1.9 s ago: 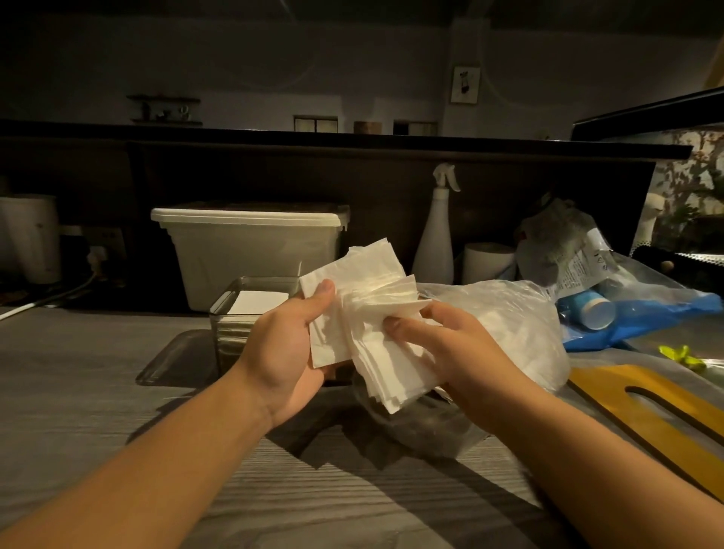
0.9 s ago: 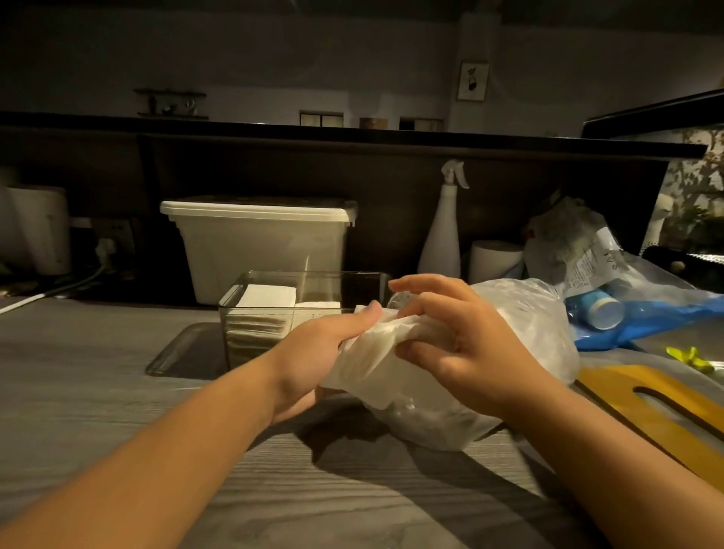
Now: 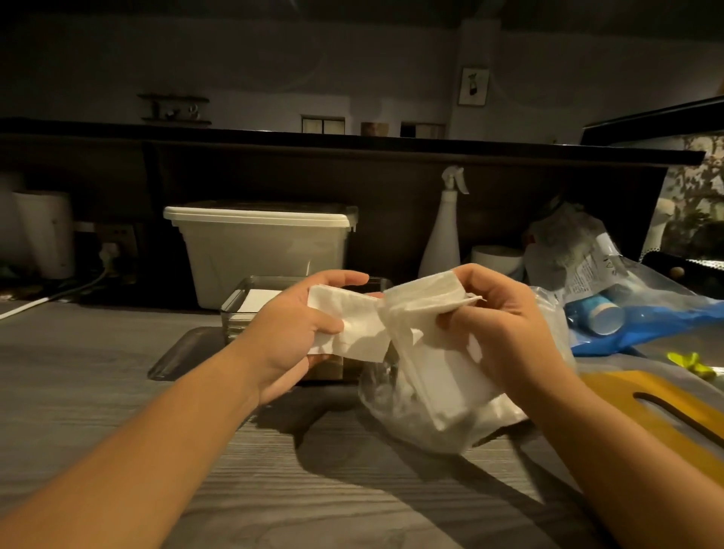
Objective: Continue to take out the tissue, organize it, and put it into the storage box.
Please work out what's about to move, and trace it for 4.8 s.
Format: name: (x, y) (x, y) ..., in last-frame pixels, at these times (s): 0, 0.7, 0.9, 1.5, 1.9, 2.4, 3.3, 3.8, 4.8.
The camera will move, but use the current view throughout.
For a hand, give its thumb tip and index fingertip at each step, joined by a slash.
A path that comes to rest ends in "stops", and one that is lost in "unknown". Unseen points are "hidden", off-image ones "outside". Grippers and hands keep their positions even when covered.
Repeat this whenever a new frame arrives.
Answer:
stack of folded white tissues: (407, 334) (376, 342) (377, 330) (282, 365) (272, 392) (273, 393) (281, 392) (279, 393) (288, 397)
left hand: (346, 325)/(371, 277) (380, 383)/(407, 292) (371, 351)/(380, 267) (256, 380)/(244, 327) (260, 402)/(245, 317) (263, 406)/(252, 311) (272, 407)/(271, 358) (271, 412)/(268, 339) (270, 418)/(279, 364)
right hand: (444, 320)/(428, 297) (375, 354)/(361, 313) (372, 343)/(393, 286) (303, 387)/(298, 343) (290, 426)/(297, 340) (285, 423)/(285, 338) (307, 389)/(299, 390) (321, 379)/(311, 386) (318, 376)/(314, 367)

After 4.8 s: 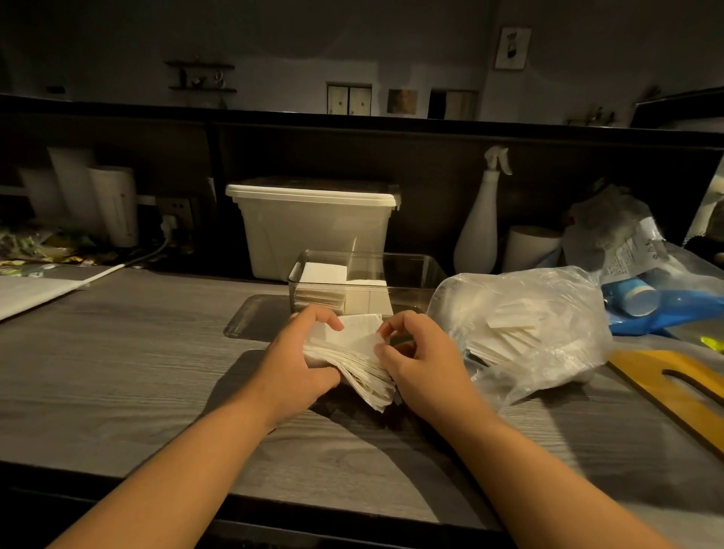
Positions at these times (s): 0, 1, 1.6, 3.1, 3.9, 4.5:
stack of folded white tissues: (354, 355) (351, 350) (346, 348) (350, 350) (357, 364) (341, 348)
left hand: (338, 372)/(347, 327) (334, 351)/(332, 336) (335, 369)/(332, 308) (347, 354)/(336, 308) (335, 368)/(336, 346) (323, 350)/(320, 306)
right hand: (378, 339)/(377, 332) (388, 382)/(359, 346) (365, 349)/(368, 308) (358, 295)/(356, 294) (343, 323)/(341, 322) (354, 350)/(353, 304)

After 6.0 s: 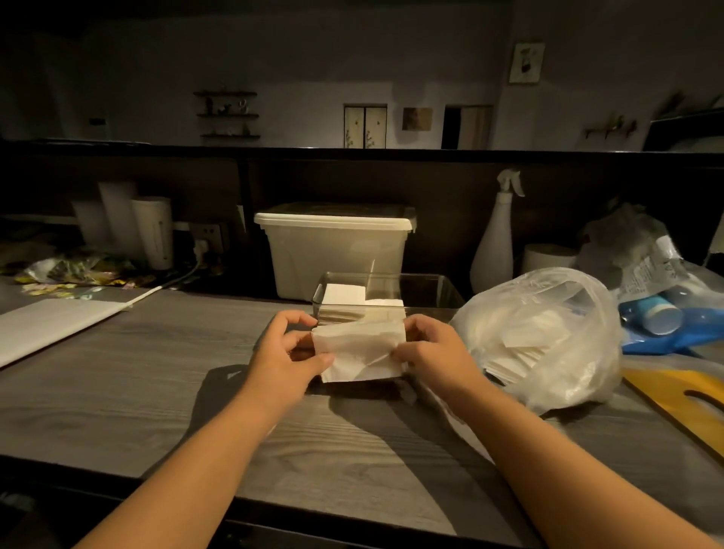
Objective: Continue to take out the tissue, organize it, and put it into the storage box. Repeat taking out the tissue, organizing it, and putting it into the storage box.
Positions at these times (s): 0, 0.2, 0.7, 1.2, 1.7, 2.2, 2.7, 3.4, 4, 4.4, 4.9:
stack of folded white tissues: (360, 351) (369, 309) (394, 259) (393, 293) (381, 303) (380, 311) (389, 302) stops
clear plastic tissue bag: (537, 342) (537, 342) (537, 342) (537, 342) (537, 342) (537, 342) (537, 342) (526, 359) (528, 357) (533, 356) (535, 356)
left hand: (331, 360)/(317, 326) (340, 317)/(324, 284) (367, 263)/(359, 249) (382, 296)/(372, 288) (376, 292)/(366, 291) (363, 279)/(365, 291) (387, 267)/(394, 274) (499, 342)/(505, 312) (479, 365)/(504, 303) (496, 365)/(499, 295) (504, 365)/(510, 296)
right hand: (392, 351)/(387, 337) (398, 318)/(395, 300) (416, 244)/(421, 232) (394, 278)/(397, 276) (389, 296)/(393, 291) (372, 307)/(367, 303) (389, 270)/(387, 267) (529, 311)/(512, 315) (530, 340)/(519, 310) (543, 326)/(526, 314) (521, 349)/(513, 308)

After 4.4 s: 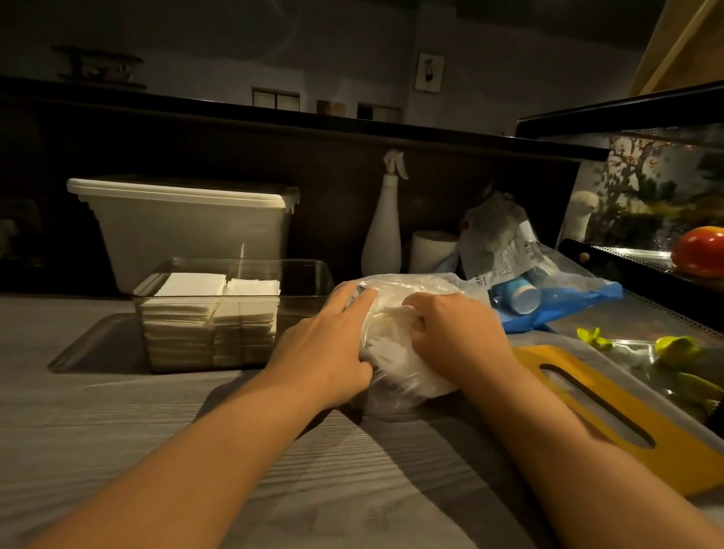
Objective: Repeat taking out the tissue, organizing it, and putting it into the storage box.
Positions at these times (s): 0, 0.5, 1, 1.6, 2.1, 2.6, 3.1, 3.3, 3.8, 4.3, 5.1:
loose bunch of white tissues: hidden hidden (398, 306) (386, 300) (382, 308) (362, 299) (373, 304) (374, 315) (374, 319) (374, 310) (374, 310)
clear plastic tissue bag: (405, 343) (407, 343) (413, 340) (405, 342) (405, 342) (405, 352) (419, 363) stops
left hand: (368, 357)/(372, 278) (375, 356)/(382, 278) (378, 356)/(389, 322) (401, 322)/(385, 274) (394, 333)/(384, 298) (341, 294)/(343, 275) (338, 301)/(347, 273) (364, 296)/(354, 278) (363, 299)/(349, 273) (348, 301)/(345, 270) (351, 302)/(348, 270)
right hand: (416, 310)/(402, 299) (394, 336)/(389, 293) (418, 287)/(410, 290) (405, 302)/(389, 293) (396, 310)/(390, 292) (405, 359)/(400, 330) (409, 298)/(410, 266) (416, 302)/(406, 283) (432, 275)/(424, 278) (442, 307)/(432, 258) (426, 299)/(423, 279)

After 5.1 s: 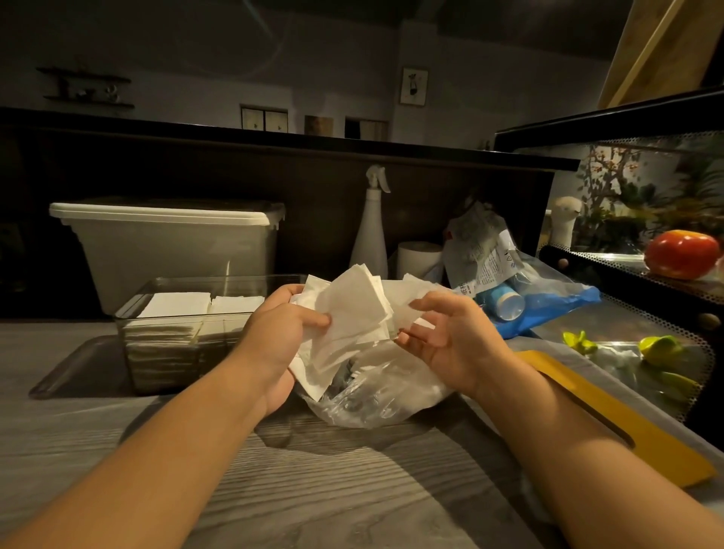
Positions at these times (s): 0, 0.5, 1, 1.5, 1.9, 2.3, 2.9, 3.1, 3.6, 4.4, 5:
loose bunch of white tissues: (356, 324) (362, 323) (365, 323) (361, 325) (381, 334) (388, 332) (377, 348) (378, 350) (371, 358) (370, 348) (365, 360)
left hand: (333, 317)/(329, 285) (336, 317)/(333, 290) (336, 318)/(332, 290) (342, 314)/(338, 290) (369, 331)/(374, 308) (374, 346)/(378, 323) (365, 345)/(376, 332) (379, 328)/(385, 331) (374, 347)/(375, 318) (357, 337)/(371, 312) (379, 334)/(373, 311)
right hand: (407, 311)/(404, 291) (426, 303)/(419, 292) (411, 295)/(417, 294) (403, 297)/(410, 296) (434, 278)/(429, 276) (454, 261)/(451, 256) (409, 298)/(404, 282) (402, 290)/(398, 288) (412, 324)/(382, 311) (411, 281)/(405, 285) (385, 298)/(378, 296)

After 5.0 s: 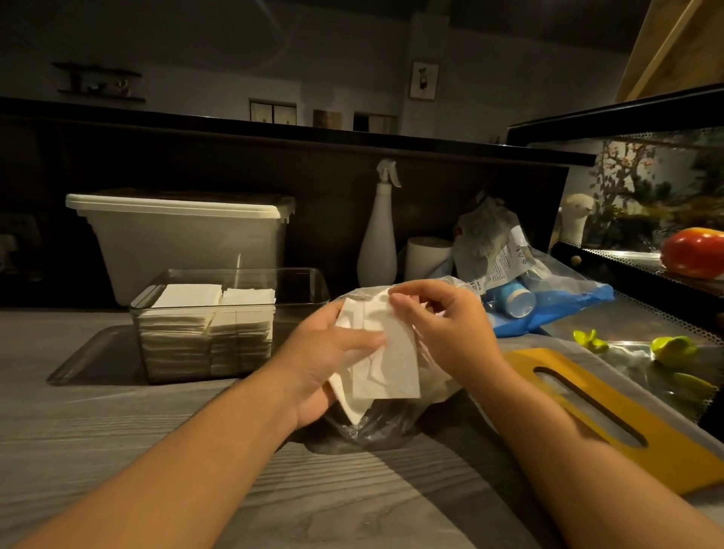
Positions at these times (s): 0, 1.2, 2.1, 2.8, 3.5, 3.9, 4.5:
loose bunch of white tissues: (376, 353) (347, 308) (346, 307) (375, 299) (326, 314) (330, 326) (321, 327)
clear plastic tissue bag: (405, 368) (412, 353) (412, 349) (412, 357) stops
left hand: (391, 328)/(385, 305) (342, 306)/(336, 266) (340, 306)/(335, 267) (335, 286)/(313, 247) (279, 293)/(323, 278) (331, 321)/(341, 287) (276, 277)/(319, 284)
right hand: (397, 292)/(389, 290) (398, 335)/(392, 335) (426, 321)/(407, 334) (424, 267)/(410, 275) (342, 276)/(343, 277) (349, 293)/(350, 292) (341, 292)/(346, 288)

